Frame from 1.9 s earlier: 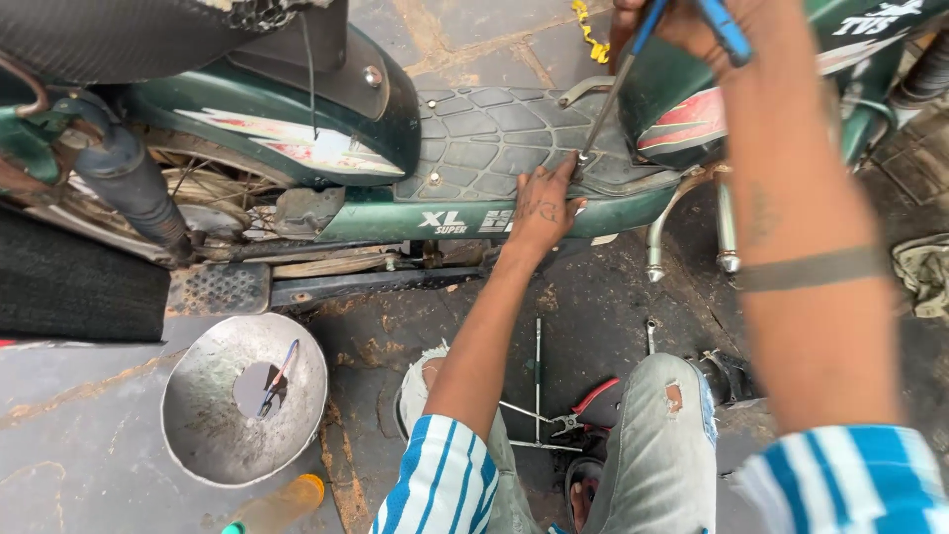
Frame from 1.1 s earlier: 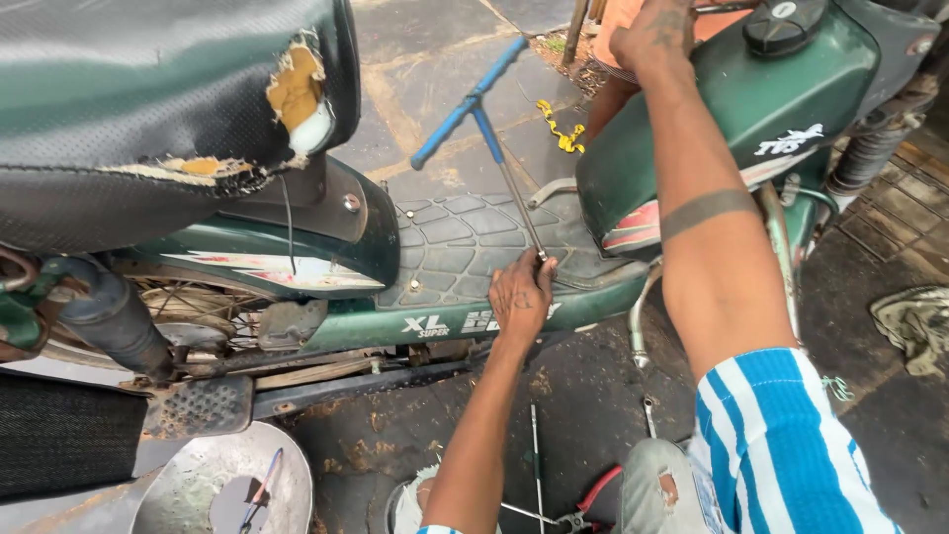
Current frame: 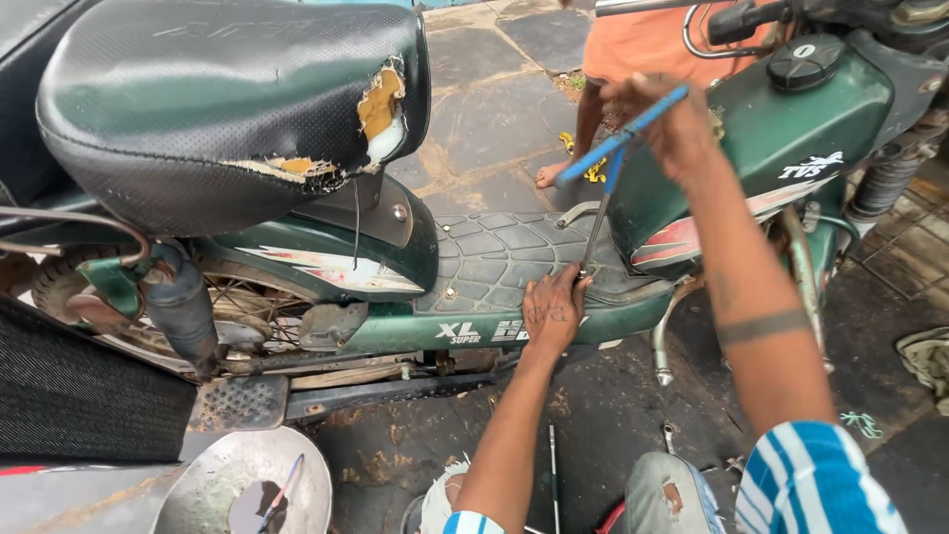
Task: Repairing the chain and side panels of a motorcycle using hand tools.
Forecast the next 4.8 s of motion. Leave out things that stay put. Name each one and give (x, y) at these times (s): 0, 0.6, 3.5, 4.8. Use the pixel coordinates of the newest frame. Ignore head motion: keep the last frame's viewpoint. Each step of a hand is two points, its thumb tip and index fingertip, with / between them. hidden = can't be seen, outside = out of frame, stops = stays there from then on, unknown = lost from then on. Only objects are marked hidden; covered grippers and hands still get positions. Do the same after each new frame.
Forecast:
blue T-handle socket wrench: (612, 175) (621, 174) (584, 216) (482, 190)
left hand: (589, 279)/(578, 267) (581, 289)/(571, 267) (579, 297)/(560, 256) (451, 275)/(440, 261)
right hand: (647, 77)/(622, 85) (632, 121)/(628, 90) (565, 231)/(569, 183) (504, 182)/(468, 170)

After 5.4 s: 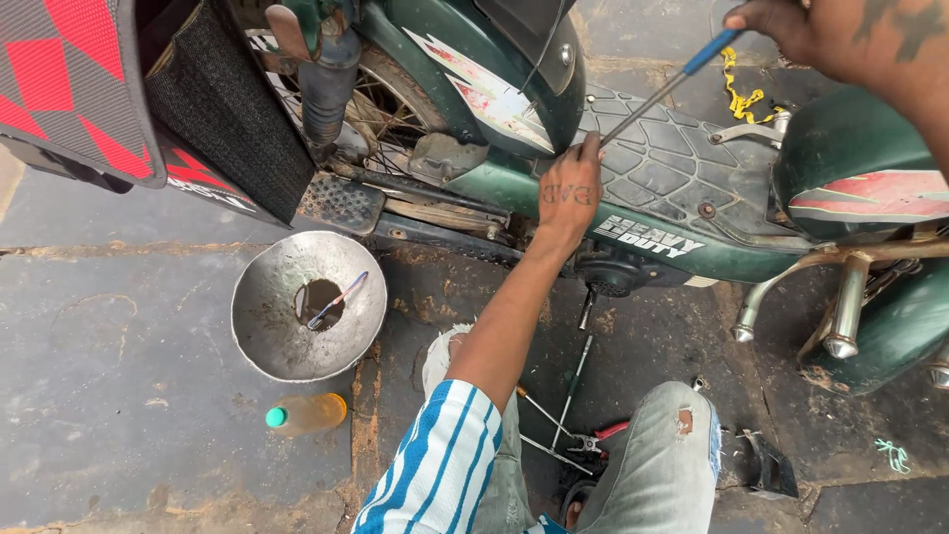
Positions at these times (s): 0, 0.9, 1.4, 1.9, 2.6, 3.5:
blue T-handle socket wrench: (694, 65) (677, 87) (622, 88) (661, 81) (661, 91) (656, 90)
left hand: (597, 155)/(591, 146) (570, 182)/(574, 155) (577, 188)/(577, 153) (581, 200)/(581, 151) (568, 212)/(572, 152) (577, 203)/(570, 152)
right hand: (750, 20)/(765, 7) outside/(743, 1) unknown

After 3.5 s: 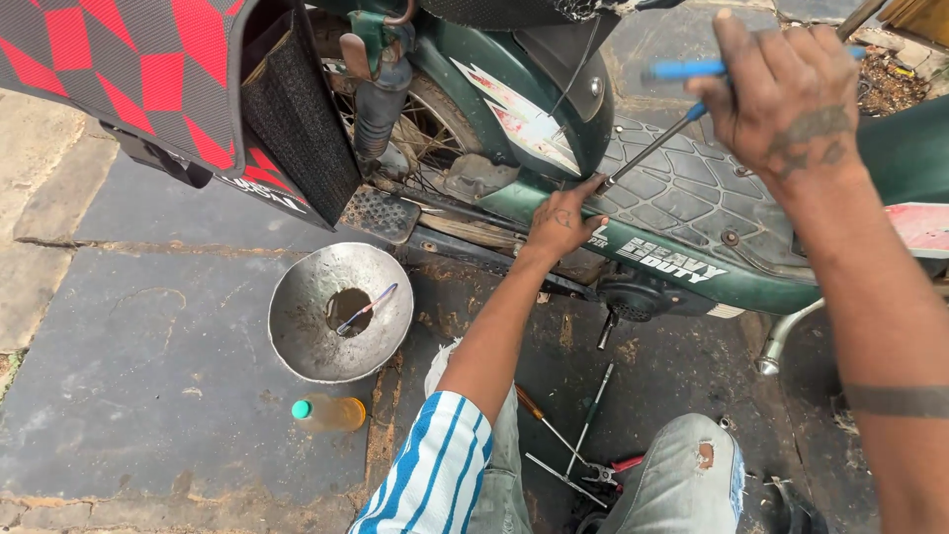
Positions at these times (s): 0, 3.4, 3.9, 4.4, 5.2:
blue T-handle socket wrench: (692, 114) (699, 142) (676, 121) (676, 122) (721, 63)
left hand: (608, 222)/(605, 172) (611, 239)/(610, 182) (614, 234)/(611, 173) (613, 239)/(608, 177) (751, 63)/(722, 22)

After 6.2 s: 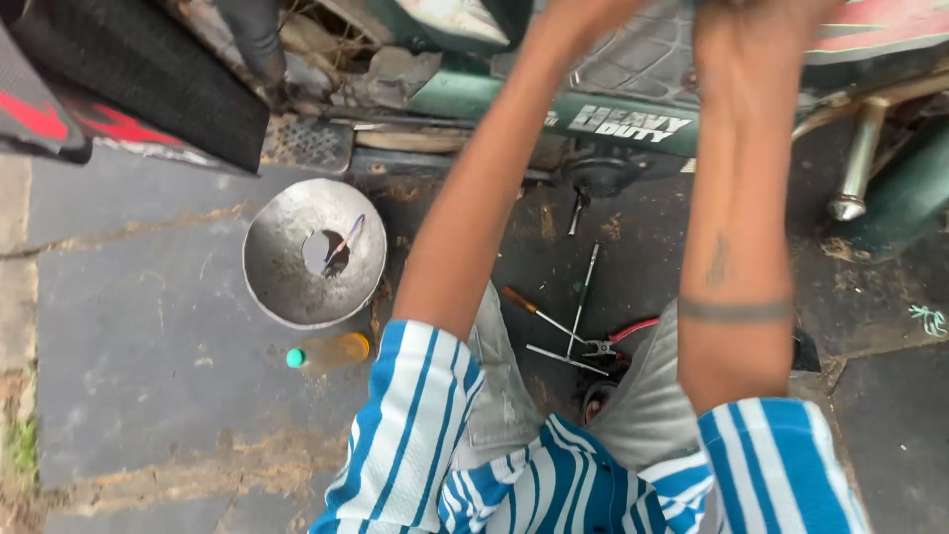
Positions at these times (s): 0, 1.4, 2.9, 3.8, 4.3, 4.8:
black sprocket cover: (802, 352) (803, 349) (593, 230) (560, 284) (559, 291) (541, 277)
long thin screw: hidden (725, 324) (709, 185) (583, 251) (592, 243) hidden
right hand: outside/(800, 23) (744, 341)/(746, 315) (700, 208)/(704, 205) (601, 254)/(602, 249) (595, 251)/(609, 241) (588, 263)/(582, 253)

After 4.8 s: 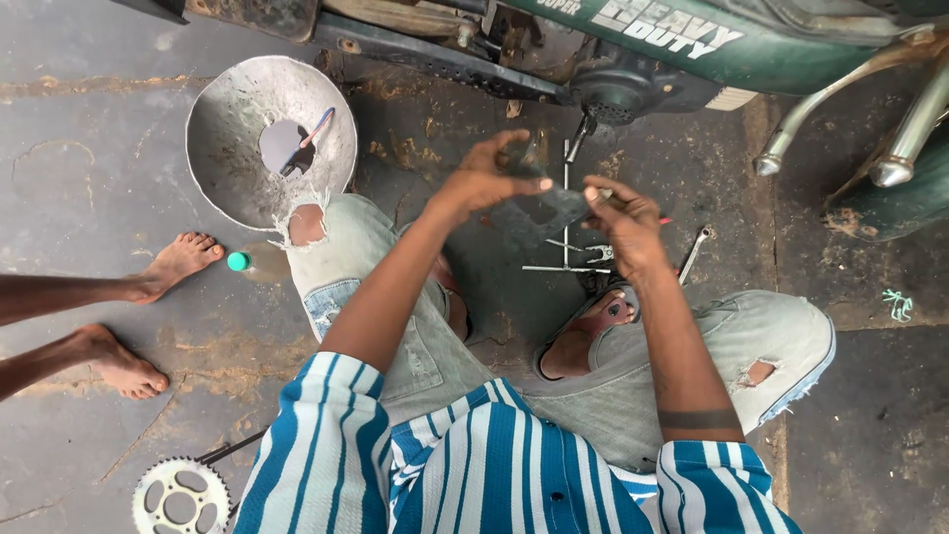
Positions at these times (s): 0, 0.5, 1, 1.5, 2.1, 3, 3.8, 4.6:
black sprocket cover: (537, 200) (511, 118) (490, 69) (502, 58) (531, 48) (549, 49) (534, 49) (532, 67)
left hand: (546, 190)/(529, 136) (523, 145)/(522, 104) (536, 99)/(552, 77) (533, 113)/(554, 78) (553, 103)/(567, 74) (556, 99)/(570, 60) (556, 85)/(562, 59) (554, 114)/(558, 105)
right hand: (590, 194)/(585, 183) (529, 158)/(533, 139) (555, 131)/(552, 107) (555, 121)/(561, 105) (558, 111)/(539, 104) (549, 123)/(548, 117) (536, 96)/(529, 82) (484, 244)/(513, 233)

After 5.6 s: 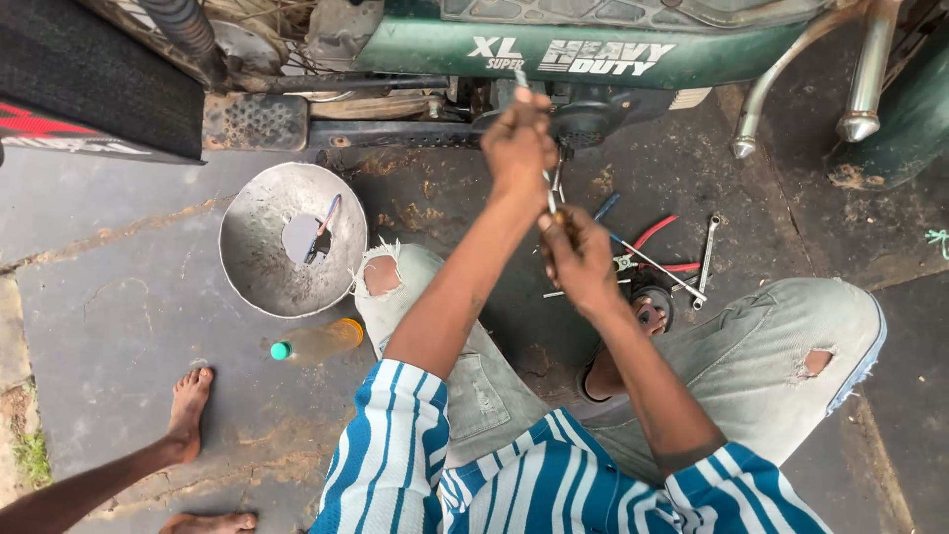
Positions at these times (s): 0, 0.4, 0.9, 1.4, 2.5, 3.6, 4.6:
orange-handled screwdriver: (550, 200) (621, 184) (594, 208) (614, 202) (564, 211) (569, 220) (565, 212)
left hand: (524, 94)/(542, 101) (584, 188)/(591, 168) (587, 214)/(591, 202) (581, 207)/(588, 191) (570, 155)/(561, 120) (571, 163)/(559, 127) (576, 162)/(558, 122)
right hand: (548, 232)/(543, 226) (646, 206)/(644, 167) (608, 229)/(611, 192) (635, 231)/(650, 208) (552, 243)/(580, 219) (576, 227)/(563, 223) (570, 230)/(567, 236)

